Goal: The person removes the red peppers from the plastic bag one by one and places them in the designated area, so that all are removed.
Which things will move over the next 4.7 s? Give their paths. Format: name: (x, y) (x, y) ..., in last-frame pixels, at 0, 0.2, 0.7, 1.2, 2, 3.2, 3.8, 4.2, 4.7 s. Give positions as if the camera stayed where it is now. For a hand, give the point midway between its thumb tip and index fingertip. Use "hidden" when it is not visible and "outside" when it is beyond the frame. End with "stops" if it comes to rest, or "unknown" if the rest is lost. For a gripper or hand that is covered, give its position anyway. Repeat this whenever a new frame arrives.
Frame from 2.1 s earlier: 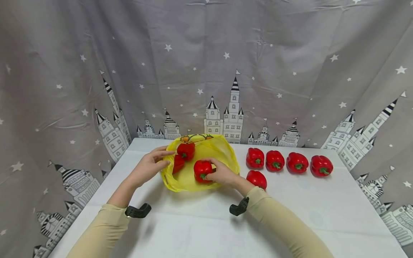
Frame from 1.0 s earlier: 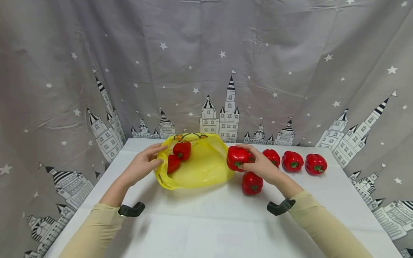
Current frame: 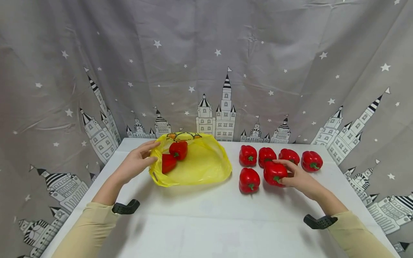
right hand: (268, 171) (268, 174) (268, 178) (268, 178) (268, 178) (274, 179) (278, 168) (270, 161) (251, 162)

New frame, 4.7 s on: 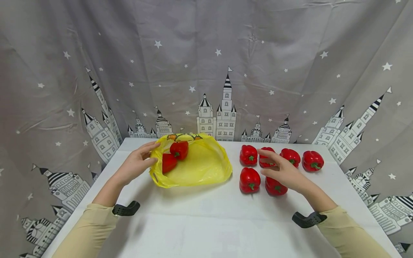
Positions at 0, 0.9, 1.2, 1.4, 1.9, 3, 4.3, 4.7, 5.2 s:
red bell pepper: (179, 150) (179, 150) (179, 150) (179, 150) (179, 150) (180, 149) (186, 154) (192, 159) (193, 162)
right hand: (251, 161) (211, 166) (198, 168) (192, 166) (184, 157) (176, 148) (180, 151) (185, 155) (185, 158)

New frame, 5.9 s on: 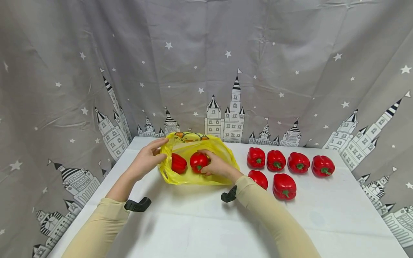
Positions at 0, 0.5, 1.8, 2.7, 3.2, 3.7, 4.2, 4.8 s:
red bell pepper: (199, 163) (200, 163) (236, 160) (284, 164) (306, 171) (312, 182) (311, 186) (311, 189)
right hand: (191, 161) (191, 161) (228, 159) (276, 162) (297, 168) (304, 178) (302, 183) (301, 185)

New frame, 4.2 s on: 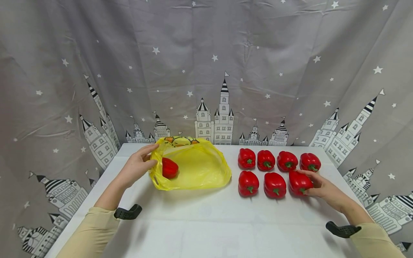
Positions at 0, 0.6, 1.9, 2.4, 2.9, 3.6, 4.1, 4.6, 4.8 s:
right hand: (292, 180) (291, 183) (302, 179) (294, 164) (259, 157) (198, 166) (178, 168) (168, 165) (167, 165)

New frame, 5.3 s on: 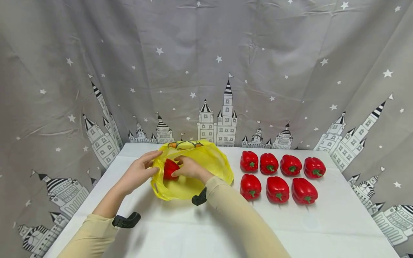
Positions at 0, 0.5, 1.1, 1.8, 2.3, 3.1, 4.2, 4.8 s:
red bell pepper: (171, 170) (171, 169) (178, 170) (189, 172) (187, 173) (188, 174) (190, 175) (192, 174)
right hand: (166, 167) (163, 168) (173, 168) (182, 168) (175, 169) (178, 171) (181, 171) (184, 170)

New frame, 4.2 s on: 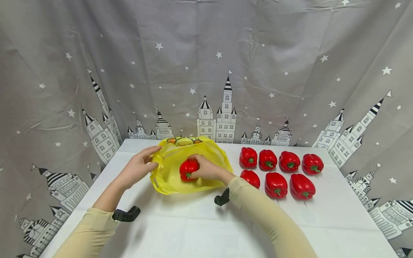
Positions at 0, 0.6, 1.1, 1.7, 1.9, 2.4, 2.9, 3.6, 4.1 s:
red bell pepper: (190, 171) (192, 170) (200, 166) (234, 161) (248, 161) (279, 162) (309, 165) (332, 181) (330, 189)
right hand: (181, 167) (184, 166) (193, 162) (226, 160) (241, 160) (272, 160) (302, 161) (325, 176) (323, 183)

